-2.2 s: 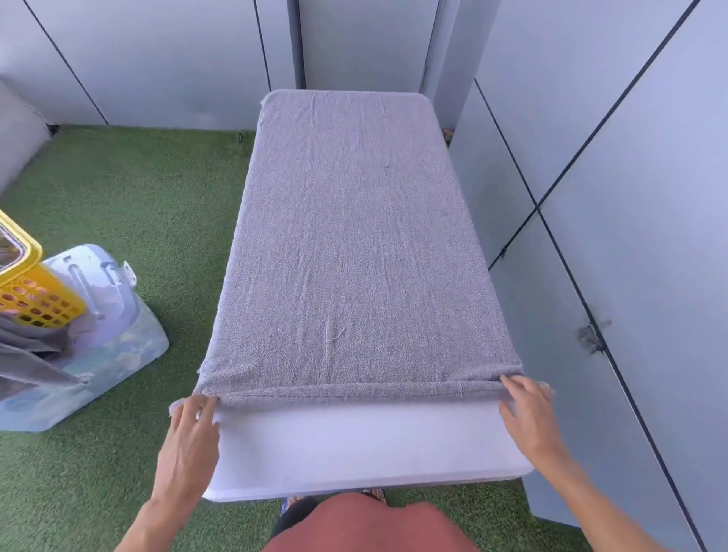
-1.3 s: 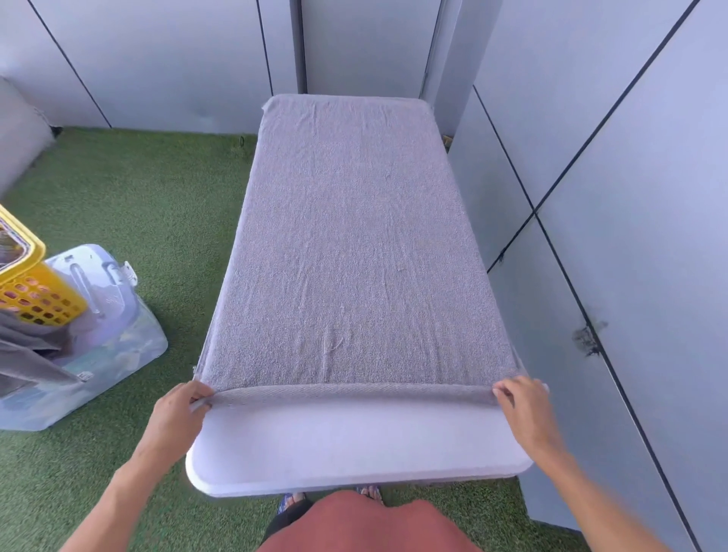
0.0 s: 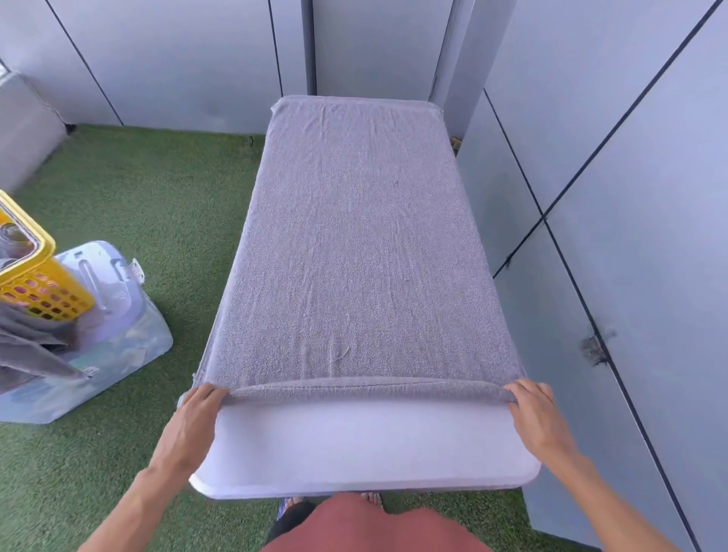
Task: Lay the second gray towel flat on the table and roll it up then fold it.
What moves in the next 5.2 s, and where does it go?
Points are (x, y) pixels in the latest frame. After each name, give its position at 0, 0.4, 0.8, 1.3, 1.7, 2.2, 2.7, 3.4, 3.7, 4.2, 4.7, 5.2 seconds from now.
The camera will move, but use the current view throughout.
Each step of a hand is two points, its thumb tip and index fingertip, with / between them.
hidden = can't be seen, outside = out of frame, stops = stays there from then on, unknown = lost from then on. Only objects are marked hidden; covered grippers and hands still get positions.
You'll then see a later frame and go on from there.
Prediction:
gray terry towel: (362, 256) (361, 256) (360, 256) (361, 260) (361, 260) (362, 267) (361, 266) (361, 269) (361, 268) (359, 276) stops
left hand: (201, 415)/(221, 399) (206, 400)/(222, 397) (208, 410)/(227, 386) (209, 398)/(221, 388) (216, 419)/(228, 388) (215, 402)/(224, 388) (220, 410)/(230, 384) (220, 425)/(226, 396) (221, 391)/(231, 378) (217, 394)/(227, 388) (216, 392)/(235, 383) (220, 401)/(231, 388)
right hand: (519, 409)/(509, 397) (517, 399)/(512, 386) (509, 410)/(505, 393) (516, 404)/(510, 388) (510, 417)/(506, 395) (515, 414)/(509, 397) (505, 414)/(502, 395) (497, 425)/(501, 402) (516, 400)/(497, 387) (508, 401)/(501, 394) (505, 397)/(493, 388) (500, 398)/(493, 388)

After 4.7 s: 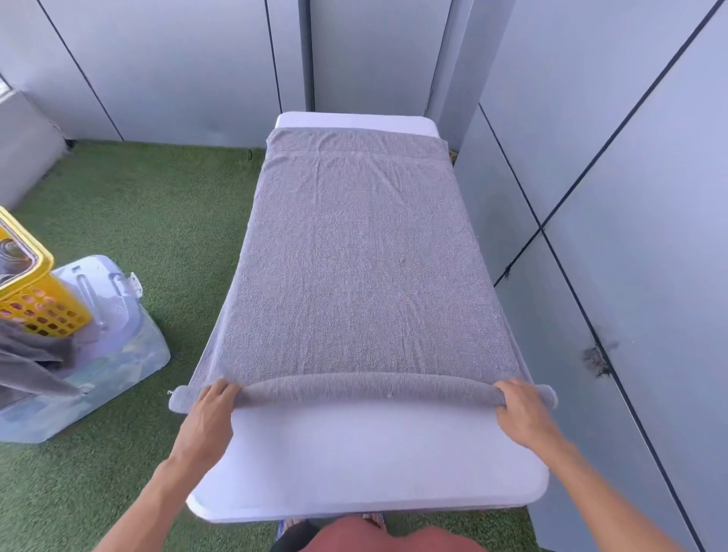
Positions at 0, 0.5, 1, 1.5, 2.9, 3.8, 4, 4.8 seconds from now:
gray terry towel: (363, 289) (362, 294) (362, 301) (361, 299) (363, 321) (362, 321) (362, 330) (364, 335)
left hand: (215, 410)/(234, 401) (220, 420)/(231, 406) (217, 409)/(237, 402) (244, 423)/(243, 391) (233, 417)/(247, 403) (243, 411)/(247, 404) (232, 410)/(247, 391) (241, 412)/(253, 401)
right hand: (509, 411)/(497, 403) (504, 413)/(497, 403) (504, 415)/(497, 407) (487, 428)/(500, 397) (507, 428)/(505, 417) (495, 420)/(494, 403) (498, 419)/(494, 394) (497, 433)/(494, 425)

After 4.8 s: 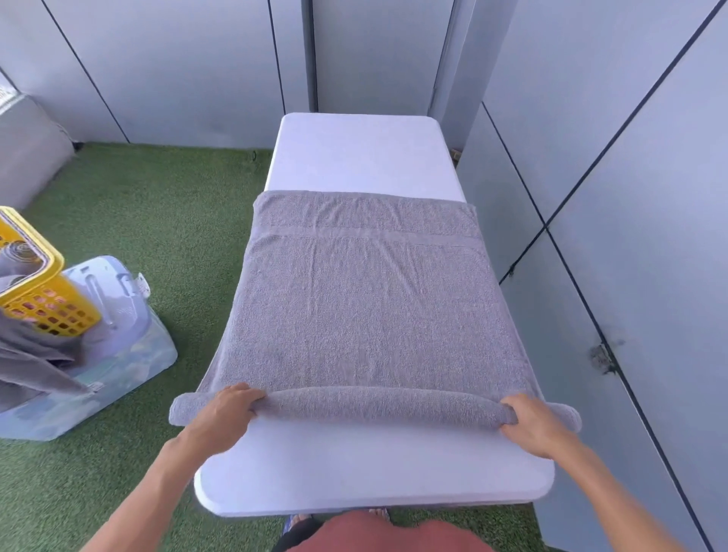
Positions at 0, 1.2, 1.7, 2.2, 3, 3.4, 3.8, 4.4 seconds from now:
gray terry towel: (370, 332) (368, 332) (369, 339) (368, 341) (370, 344) (370, 343) (372, 357) (371, 350)
left hand: (250, 408)/(261, 398) (258, 398)/(264, 386) (252, 397)/(270, 384) (261, 410)/(261, 392) (240, 393)/(255, 380) (249, 409)/(269, 375) (251, 395)/(270, 376) (246, 408)/(265, 375)
right hand: (502, 429)/(500, 421) (495, 400)/(488, 391) (494, 412)/(485, 389) (486, 415)/(490, 391) (495, 388)/(488, 378) (487, 414)/(483, 379) (491, 412)/(484, 390) (479, 397)/(478, 372)

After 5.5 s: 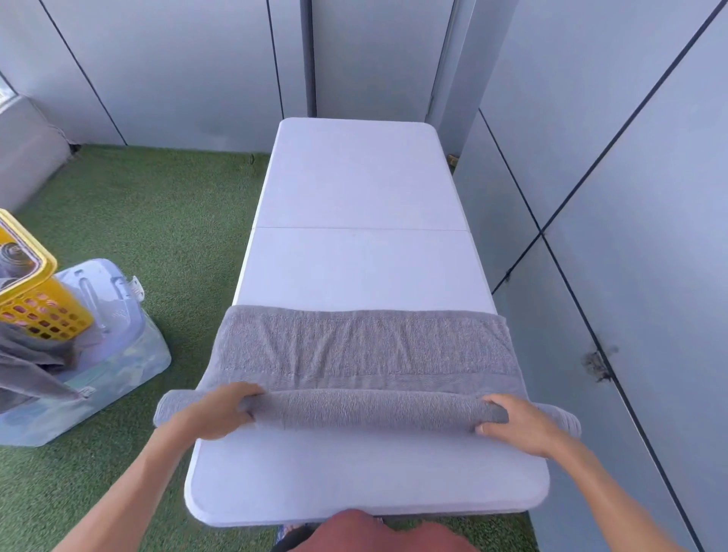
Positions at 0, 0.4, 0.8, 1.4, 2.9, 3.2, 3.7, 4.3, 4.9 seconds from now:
gray terry towel: (366, 392) (367, 379) (365, 386) (367, 371) (361, 321) (367, 374) (291, 391) (1, 396) outside
left hand: (256, 412)/(265, 385) (276, 410)/(267, 382) (258, 400)/(269, 377) (260, 414)/(264, 372) (328, 377)/(305, 397) (359, 381)/(338, 408) (288, 402)/(280, 428) outside outside
right hand: (476, 427)/(477, 401) (467, 412)/(479, 393) (466, 417)/(473, 401) (468, 416)/(474, 376) (414, 360)/(420, 358) (378, 369)/(391, 356) (279, 452)/(317, 358) outside/(45, 351) outside

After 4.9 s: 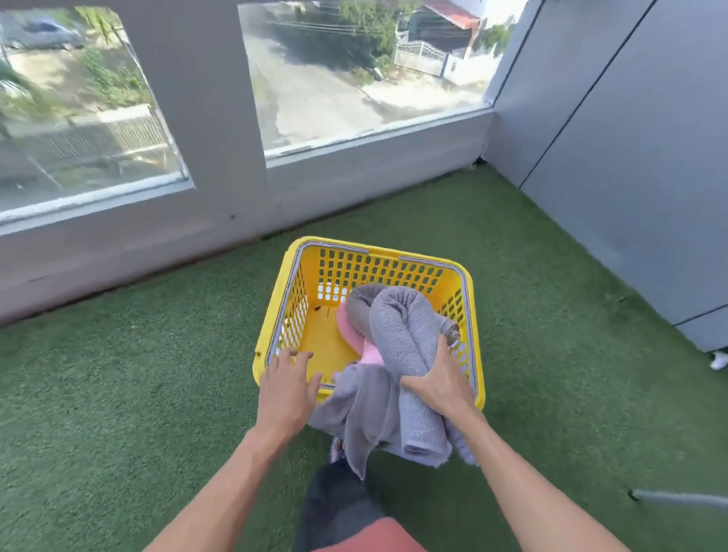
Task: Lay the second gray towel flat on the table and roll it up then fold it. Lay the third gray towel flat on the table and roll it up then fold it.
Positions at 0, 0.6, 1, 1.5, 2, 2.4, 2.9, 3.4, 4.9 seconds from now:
gray terry towel: (416, 366) (413, 318) (418, 322) (418, 322) (418, 322) (418, 322) (418, 322) (418, 322) hidden
gray towel with white tag: (362, 410) (362, 410) (378, 409) (358, 401) (322, 425) outside outside outside outside
left hand: (320, 378)/(310, 359) (316, 352)/(302, 332) (373, 364)/(358, 377) (343, 362)/(336, 376) (304, 424)/(295, 437) (428, 504)/(430, 443) outside outside outside
right hand: (400, 381)/(439, 334) (393, 343)/(439, 315) (376, 362)/(375, 360) (369, 363)/(369, 372) (339, 376)/(340, 380) (506, 495)/(503, 496) outside outside outside

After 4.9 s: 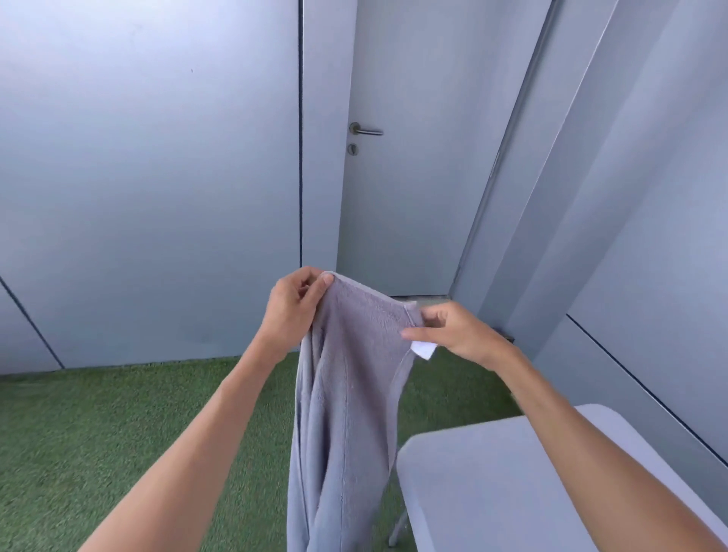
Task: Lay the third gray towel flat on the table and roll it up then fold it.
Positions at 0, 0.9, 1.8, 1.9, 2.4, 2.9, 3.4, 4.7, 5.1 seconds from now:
gray towel with white tag: (347, 421) (344, 340) (328, 374) (330, 377) (372, 385) (387, 445) (443, 410) (582, 519) outside
left hand: (330, 275)/(332, 291) (317, 260)/(318, 250) (350, 312)/(359, 292) (362, 310)/(369, 299) (376, 309)/(374, 311) (390, 397)/(395, 392) (401, 396)/(403, 397) outside outside
right hand: (400, 333)/(402, 335) (395, 287)/(399, 301) (356, 304)/(381, 306) (357, 310)/(383, 312) (453, 356)/(477, 352) (596, 385)/(590, 381) (613, 358)/(612, 365) outside outside

